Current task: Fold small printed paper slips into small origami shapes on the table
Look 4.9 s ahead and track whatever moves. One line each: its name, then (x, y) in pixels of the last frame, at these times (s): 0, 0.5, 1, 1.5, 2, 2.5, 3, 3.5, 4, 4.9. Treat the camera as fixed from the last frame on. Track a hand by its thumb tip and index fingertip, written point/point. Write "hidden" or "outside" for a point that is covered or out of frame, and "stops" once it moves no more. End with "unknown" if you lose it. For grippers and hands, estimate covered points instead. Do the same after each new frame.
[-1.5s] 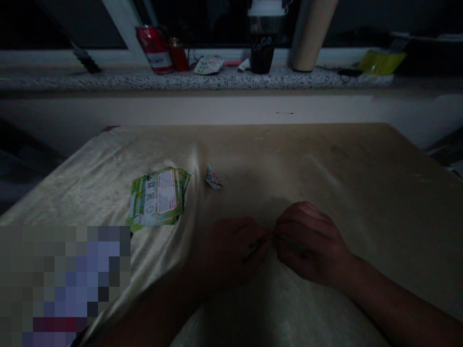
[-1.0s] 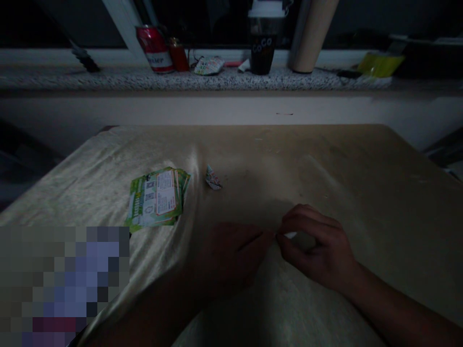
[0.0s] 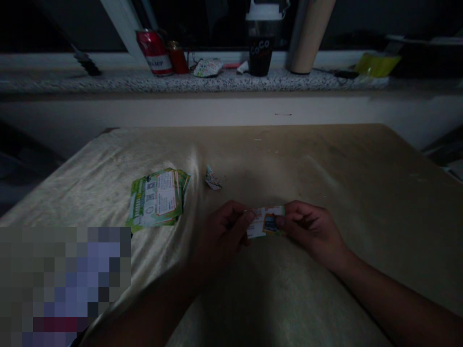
white printed paper slip with yellow stripe: (265, 222) (267, 234) (268, 241) (268, 239) (277, 242) (275, 236) (267, 242) (267, 241) (279, 220) (256, 242)
left hand: (252, 213)/(251, 220) (257, 232)/(258, 230) (259, 235)/(257, 237) (270, 247)/(271, 247) (268, 243)/(269, 244) (265, 240)/(269, 242) (259, 232)/(259, 235) (257, 225)/(258, 228) (264, 233)/(266, 218) (245, 218)/(253, 217)
right hand: (275, 223)/(282, 226) (276, 227)/(271, 216) (292, 233)/(284, 232) (287, 243)/(284, 238) (281, 243)/(278, 239) (284, 232)/(286, 235) (287, 234)/(287, 232) (283, 225)/(285, 231) (296, 205)/(296, 213) (273, 249)/(268, 235)

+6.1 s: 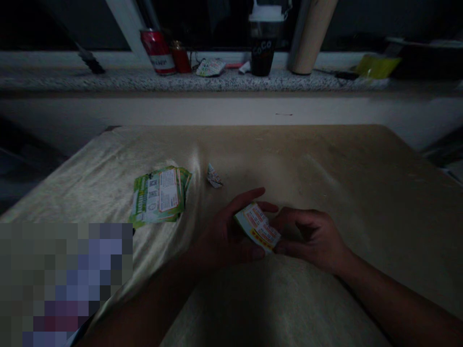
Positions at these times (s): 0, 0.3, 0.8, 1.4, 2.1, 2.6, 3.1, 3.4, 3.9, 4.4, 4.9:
white printed paper slip with yellow stripe: (258, 228) (257, 227) (263, 231) (267, 229) (267, 231) (263, 234) (264, 233) (267, 231) stops
left hand: (263, 259)/(262, 193) (262, 249)/(262, 194) (256, 227)/(260, 199) (252, 222)/(264, 209) (257, 243)/(262, 247) (251, 251)/(263, 249) (253, 254)/(259, 249) (254, 244)/(257, 241) (257, 229)/(254, 229) (259, 229)/(255, 227) (256, 226)/(252, 224)
right hand: (273, 250)/(272, 232) (277, 236)/(272, 234) (274, 234)/(270, 224) (276, 225)/(268, 206) (276, 232)/(265, 225) (273, 241)/(259, 227) (273, 245)/(258, 227) (272, 246)/(257, 227) (273, 243)/(257, 227) (269, 242)/(261, 225) (270, 244)/(259, 224)

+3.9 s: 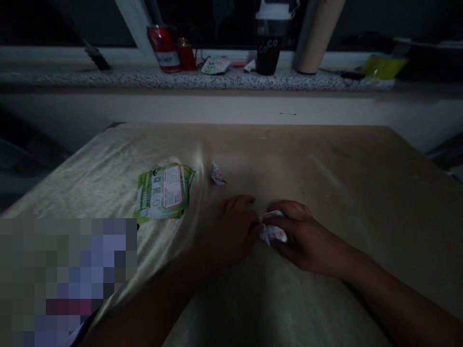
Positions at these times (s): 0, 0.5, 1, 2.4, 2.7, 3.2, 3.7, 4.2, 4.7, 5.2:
right hand: (276, 242)/(261, 225) (272, 240)/(264, 224) (273, 243)/(262, 222) (275, 239)/(265, 222) (273, 241)/(265, 224) (272, 241)/(263, 225) (272, 243)/(261, 226) (272, 242)/(259, 223) (272, 243)/(261, 225) (270, 231)/(258, 223)

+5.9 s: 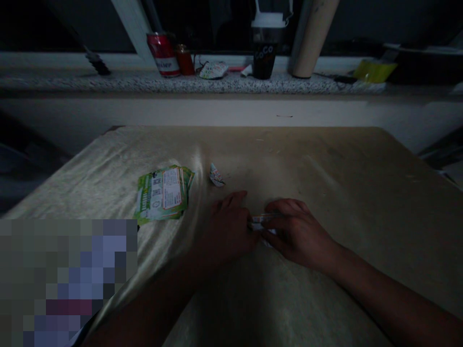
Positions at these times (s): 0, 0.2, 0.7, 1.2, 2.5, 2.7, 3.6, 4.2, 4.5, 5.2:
white printed paper slip with yellow stripe: (263, 227) (263, 228) (259, 227) (267, 229) (266, 228) (268, 229) (263, 229) (262, 230) (263, 227) (263, 207)
left hand: (256, 230)/(250, 224) (257, 231)/(251, 224) (241, 222)/(239, 223) (258, 228)/(259, 230) (271, 246)/(259, 233) (270, 241)/(258, 232) (249, 230)/(244, 227) (241, 221)/(241, 222) (259, 239)/(256, 216) (259, 218)/(256, 208)
right hand: (265, 234)/(257, 226) (264, 235)/(258, 227) (265, 237)/(260, 229) (270, 232)/(258, 227) (277, 237)/(262, 231) (278, 238)/(259, 229) (270, 243)/(261, 230) (270, 243)/(260, 223) (270, 242)/(264, 210) (271, 225)/(270, 213)

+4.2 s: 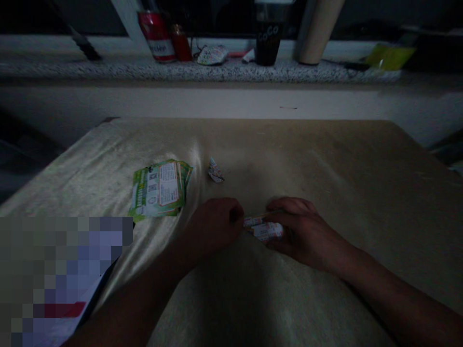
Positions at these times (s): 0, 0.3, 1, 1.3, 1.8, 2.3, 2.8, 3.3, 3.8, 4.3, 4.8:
white printed paper slip with yellow stripe: (263, 228) (264, 225) (265, 205) (268, 212) (283, 234) (278, 235) (268, 211) (272, 206) (271, 205) (270, 206) (265, 204)
left hand: (242, 219)/(241, 219) (260, 238)/(257, 213) (261, 217)/(257, 206) (263, 216)/(258, 217) (256, 225)/(270, 215) (261, 232)/(278, 229) (264, 228)/(267, 220) (264, 216)/(263, 221) (265, 210)/(252, 225) (267, 212)/(253, 225) (261, 209)/(246, 223)
right hand: (271, 242)/(262, 221) (272, 240)/(266, 208) (273, 224)/(273, 211) (276, 221)/(281, 230) (297, 224)/(288, 222) (297, 231)/(289, 232) (288, 225)/(287, 224) (288, 216)/(290, 224) (285, 211)/(287, 221) (284, 211)/(287, 223) (283, 211)/(282, 228)

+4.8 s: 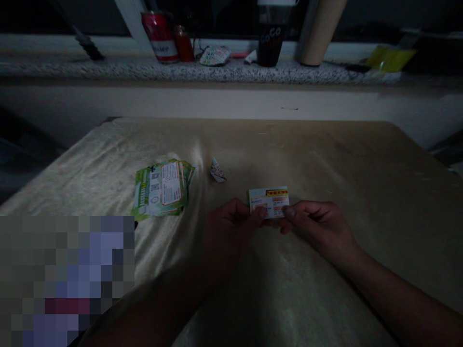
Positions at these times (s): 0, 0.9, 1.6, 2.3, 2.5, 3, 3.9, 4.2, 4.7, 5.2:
white printed paper slip with yellow stripe: (268, 203) (268, 203) (270, 200) (282, 188) (276, 194) (274, 199) (271, 223) (266, 233) (269, 229) (266, 215)
left hand: (264, 208)/(250, 222) (276, 218)/(247, 202) (272, 216)/(244, 185) (260, 206)/(254, 194) (270, 208)/(271, 212) (262, 207)/(263, 219) (262, 229)/(270, 205) (257, 230)/(269, 234) (255, 232)/(272, 232) (254, 228)/(269, 229)
right hand: (287, 210)/(285, 227) (284, 212)/(284, 226) (285, 213)/(285, 225) (297, 197)/(296, 216) (291, 202)/(290, 220) (290, 210)/(289, 214) (273, 230)/(276, 225) (279, 225)/(275, 229) (276, 228)/(274, 217) (274, 227)/(271, 222)

